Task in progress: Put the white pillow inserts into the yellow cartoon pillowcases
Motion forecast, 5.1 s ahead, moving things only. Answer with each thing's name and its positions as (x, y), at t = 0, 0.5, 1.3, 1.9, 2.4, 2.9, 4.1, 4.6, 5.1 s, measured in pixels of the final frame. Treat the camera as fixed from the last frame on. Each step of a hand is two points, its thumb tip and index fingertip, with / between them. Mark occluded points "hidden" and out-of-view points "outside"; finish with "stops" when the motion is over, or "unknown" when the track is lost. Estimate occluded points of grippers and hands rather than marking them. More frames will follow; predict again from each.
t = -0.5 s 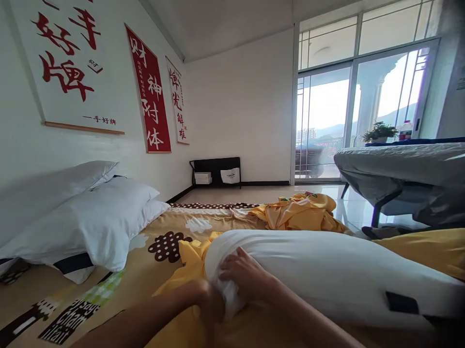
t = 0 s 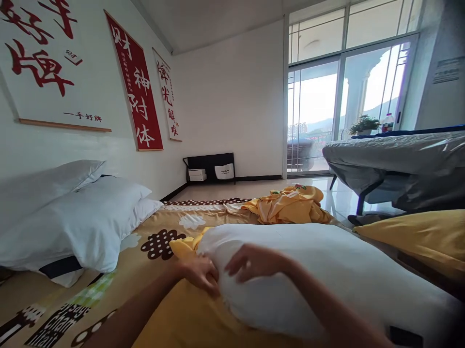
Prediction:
white pillow insert: (320, 277) (297, 264) (295, 252) (321, 282) (322, 285) (333, 331) outside (350, 276) (308, 266)
yellow cartoon pillowcase: (189, 304) (170, 279) (175, 288) (173, 289) (164, 274) (148, 277) (202, 199) (186, 226) (178, 231)
left hand: (216, 300)/(210, 295) (211, 308)/(208, 314) (191, 236)/(195, 232) (220, 238)/(224, 229) (218, 264)/(224, 250) (222, 235)/(220, 223) (213, 230)/(215, 220) (228, 208)/(230, 205) (228, 217)/(228, 217)
right hand: (235, 264)/(225, 257) (224, 238)/(229, 232) (219, 253)/(218, 233) (224, 241)/(227, 241) (260, 248)/(259, 225) (244, 256)/(246, 252) (288, 216)/(291, 221) (238, 220)/(242, 220) (254, 229)/(258, 215)

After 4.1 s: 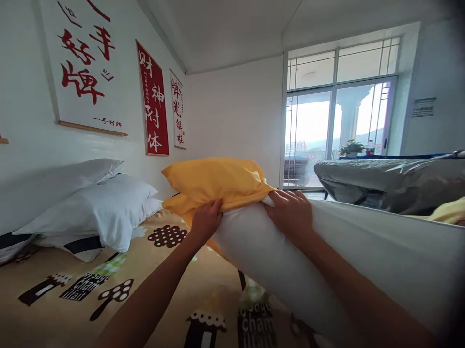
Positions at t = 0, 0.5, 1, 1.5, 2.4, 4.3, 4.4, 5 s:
white pillow insert: (338, 271) (304, 240) (283, 242) (289, 244) (295, 242) (296, 251) (293, 252) (297, 246)
yellow cartoon pillowcase: (212, 189) (197, 210) (190, 214) (188, 223) (193, 210) (210, 223) (209, 224) (209, 227)
left hand: (218, 211)/(219, 206) (229, 198)/(230, 197) (228, 207)/(228, 208) (239, 211)/(241, 208) (203, 232)/(204, 231) (220, 262)/(221, 264) (220, 263)/(222, 266) (225, 249)/(223, 251)
right hand: (267, 200)/(269, 204) (236, 208)/(238, 209) (247, 217)/(251, 209) (243, 214)/(246, 215) (254, 201)/(252, 200) (257, 223)/(262, 213) (251, 239)/(257, 222) (256, 254)/(248, 246)

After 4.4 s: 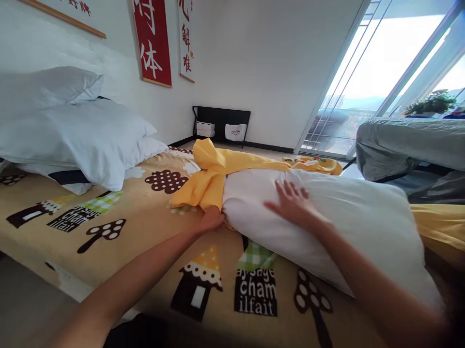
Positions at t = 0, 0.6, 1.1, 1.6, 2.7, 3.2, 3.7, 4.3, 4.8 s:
white pillow insert: (323, 227) (334, 222) (332, 225) (332, 238) (337, 260) (341, 258) (334, 263) (350, 264) (389, 226)
yellow cartoon pillowcase: (214, 176) (213, 180) (200, 186) (203, 191) (210, 209) (214, 202) (217, 203) (212, 208) (226, 196)
left hand: (222, 219)/(224, 222) (230, 207)/(227, 208) (236, 209)/(237, 214) (247, 220)/(243, 233) (198, 204)/(198, 200) (186, 193)/(186, 194) (178, 167)/(174, 173) (172, 173)/(168, 174) (236, 231)/(244, 228)
right hand: (266, 202)/(277, 182) (270, 219)/(259, 208) (258, 189)/(245, 183) (255, 224)/(246, 203) (248, 263)/(250, 241) (256, 234)/(262, 234) (268, 231)/(274, 233) (314, 258)/(299, 228) (313, 183)/(303, 182)

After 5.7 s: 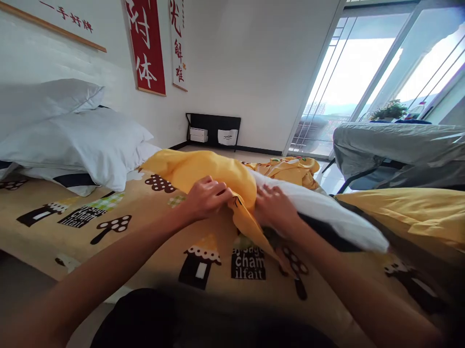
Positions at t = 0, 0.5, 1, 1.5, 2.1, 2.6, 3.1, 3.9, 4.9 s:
white pillow insert: (309, 208) (309, 233) (299, 230) (304, 227) (310, 220) (285, 235) (298, 229) (322, 217) (299, 215)
yellow cartoon pillowcase: (214, 182) (192, 201) (185, 227) (204, 223) (220, 224) (185, 226) (168, 221) (209, 168) (184, 174)
left hand: (227, 195)/(228, 199) (224, 244)/(222, 243) (223, 229)/(230, 219) (224, 197)/(212, 196) (246, 203)/(243, 205) (241, 245)/(233, 247) (222, 276)/(216, 260) (232, 197)/(236, 185) (242, 159)/(240, 160)
right hand: (257, 201)/(254, 194) (242, 235)/(242, 225) (231, 239)/(247, 239) (250, 224)/(246, 207) (247, 202)/(251, 206) (249, 232)/(243, 229) unknown

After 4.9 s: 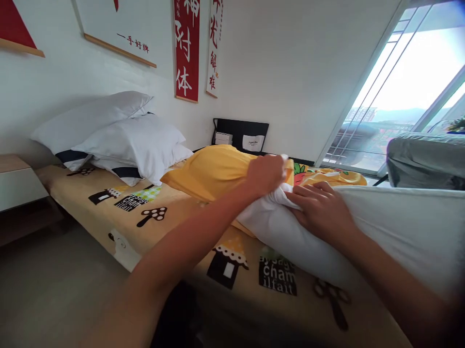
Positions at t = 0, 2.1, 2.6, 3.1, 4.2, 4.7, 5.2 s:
white pillow insert: (349, 232) (341, 252) (333, 251) (327, 249) hidden (318, 248) (318, 256)
yellow cartoon pillowcase: (222, 176) (289, 175) (287, 178) (278, 189) (312, 189) (279, 186) (277, 192)
left hand: (282, 167)/(279, 168) (198, 121)/(194, 136) (208, 109)/(195, 124) (193, 142)/(199, 161) (206, 116)/(200, 126) (221, 136)/(209, 138) (208, 149)/(210, 149)
right hand: (293, 202)/(286, 201) (343, 146)/(339, 163) unknown

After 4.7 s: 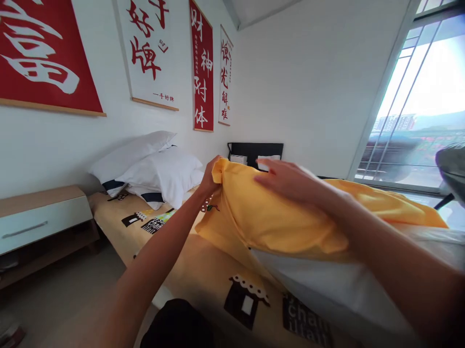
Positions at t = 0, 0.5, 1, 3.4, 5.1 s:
white pillow insert: (334, 280) (327, 286) (327, 307) (329, 295) (358, 343)
yellow cartoon pillowcase: (287, 213) (283, 219) (290, 238) (291, 229) (318, 231)
left hand: (230, 169)/(221, 170) (220, 181)/(222, 180) (221, 192)/(224, 195) (214, 206)/(218, 195) unknown
right hand: (261, 174)/(261, 169) (265, 166)/(283, 184) (273, 190)/(281, 196) (282, 180)/(287, 192) (225, 155)/(238, 163)

